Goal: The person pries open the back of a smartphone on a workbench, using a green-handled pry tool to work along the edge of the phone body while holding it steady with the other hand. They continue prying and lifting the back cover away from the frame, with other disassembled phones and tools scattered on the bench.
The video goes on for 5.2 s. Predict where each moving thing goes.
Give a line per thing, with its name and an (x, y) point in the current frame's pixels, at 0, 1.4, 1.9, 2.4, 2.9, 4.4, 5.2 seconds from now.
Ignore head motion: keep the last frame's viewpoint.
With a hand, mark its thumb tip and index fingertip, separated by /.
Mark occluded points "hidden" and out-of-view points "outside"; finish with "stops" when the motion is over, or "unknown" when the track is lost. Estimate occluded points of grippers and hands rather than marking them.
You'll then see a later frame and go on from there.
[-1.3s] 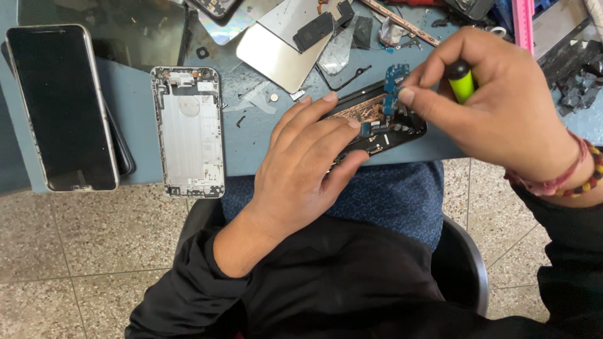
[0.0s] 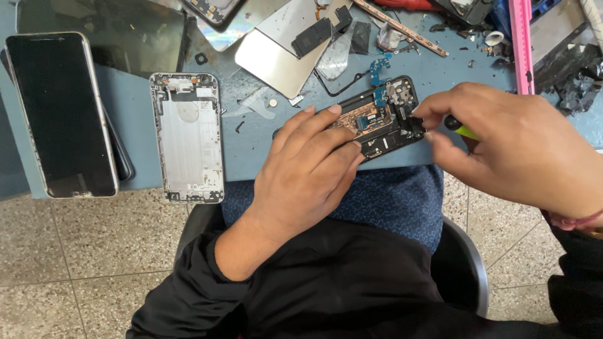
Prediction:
green-handled pry tool: (462, 128) (454, 269) (488, 209) (441, 181) (433, 182) (427, 179) (428, 179)
left hand: (358, 159)/(357, 146) (350, 163)/(355, 145) (376, 175)/(361, 135) (378, 170)/(362, 139) (379, 170)/(363, 140) (379, 169)/(364, 140) (369, 155)/(357, 138)
right hand: (434, 142)/(429, 110) (445, 288)/(445, 275) (451, 203)/(477, 197) (403, 167)/(429, 165) (399, 170)/(422, 168) stops

